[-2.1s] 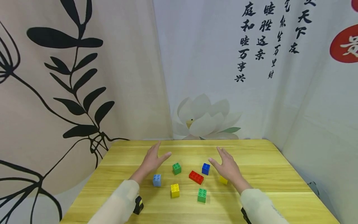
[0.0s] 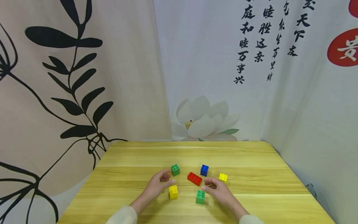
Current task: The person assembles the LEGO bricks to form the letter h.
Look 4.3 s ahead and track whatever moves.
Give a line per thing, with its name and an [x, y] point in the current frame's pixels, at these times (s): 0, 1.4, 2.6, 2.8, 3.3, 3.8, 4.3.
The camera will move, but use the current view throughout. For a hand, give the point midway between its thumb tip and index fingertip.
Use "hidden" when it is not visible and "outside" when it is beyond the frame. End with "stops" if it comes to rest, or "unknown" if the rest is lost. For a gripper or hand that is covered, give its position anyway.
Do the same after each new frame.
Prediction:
yellow square brick: [173, 192] [173, 192] [174, 192] [174, 192] [173, 189] [177, 184] [183, 179]
green square brick: [200, 197] [200, 197] [194, 193] stops
left hand: [169, 175] [170, 190] [170, 191] [170, 190] [170, 188] [173, 182] [178, 177]
right hand: [200, 184] [199, 195] [192, 192] stops

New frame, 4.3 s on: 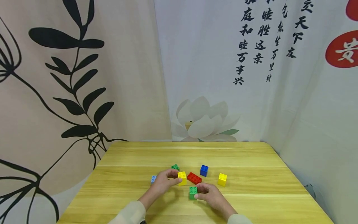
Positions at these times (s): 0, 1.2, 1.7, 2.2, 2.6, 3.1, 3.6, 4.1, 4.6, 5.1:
yellow square brick: [182, 179] [192, 185] stops
left hand: [178, 177] [188, 183] stops

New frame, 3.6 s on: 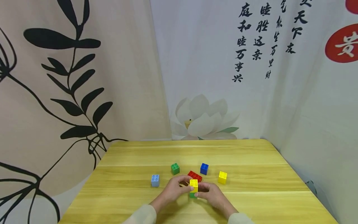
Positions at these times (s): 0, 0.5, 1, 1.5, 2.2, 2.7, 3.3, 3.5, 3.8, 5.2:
yellow square brick: [194, 185] [194, 186] [194, 186] [193, 186] [185, 185] [176, 186] [173, 186] stops
green square brick: [193, 195] [193, 195] [193, 195] [192, 195] [185, 195] [176, 195] [173, 195] stops
left hand: [190, 183] [190, 183] [190, 183] [189, 183] [181, 182] [173, 183] [169, 180] [168, 176] [171, 170] [202, 159]
right hand: [190, 189] [191, 189] [190, 189] [191, 189] [192, 187] [194, 186] [196, 185] [197, 185] [198, 183] [223, 168]

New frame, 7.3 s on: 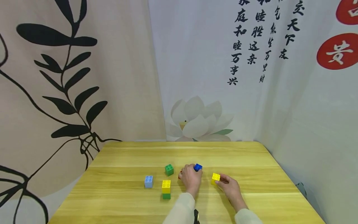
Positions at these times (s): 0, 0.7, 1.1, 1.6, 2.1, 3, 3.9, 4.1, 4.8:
dark blue square brick: [198, 168] [198, 167] [200, 168] [203, 169] [206, 172] [208, 178] [209, 181] stops
yellow square brick: [216, 179] [215, 179] [214, 180] [213, 182] [209, 186] [209, 189] stops
left hand: [195, 167] [194, 167] [196, 167] [199, 167] [202, 171] [204, 176] [205, 179] stops
right hand: [215, 178] [214, 178] [213, 179] [211, 181] [207, 184] stops

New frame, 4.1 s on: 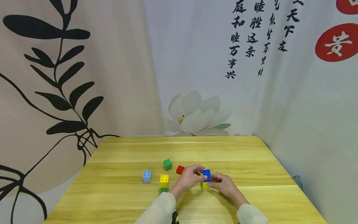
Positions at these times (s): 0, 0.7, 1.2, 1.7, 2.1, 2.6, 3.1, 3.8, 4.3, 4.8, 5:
left hand: [202, 173] [204, 174] [203, 173] [203, 174] [203, 174] [203, 174] [203, 174] [202, 172] [202, 168] [199, 160] [197, 156]
right hand: [204, 181] [204, 180] [204, 180] [204, 180] [204, 180] [204, 180] [204, 181] [204, 181] [205, 178] [209, 171] [211, 166]

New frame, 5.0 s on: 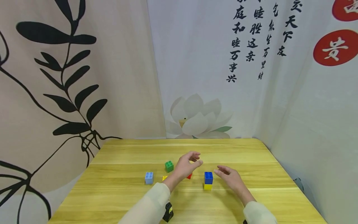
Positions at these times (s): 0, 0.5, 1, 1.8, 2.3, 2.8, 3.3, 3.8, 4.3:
red rectangular brick: [190, 176] [190, 176] [190, 176] [190, 176] [190, 176] [190, 176] [182, 171] stops
left hand: [198, 157] [189, 150] [181, 151] [166, 159] [162, 170] [162, 175] [162, 176] stops
right hand: [213, 167] [213, 160] [207, 156] [191, 156] [184, 163] [184, 170] [185, 170] [185, 171] [182, 173]

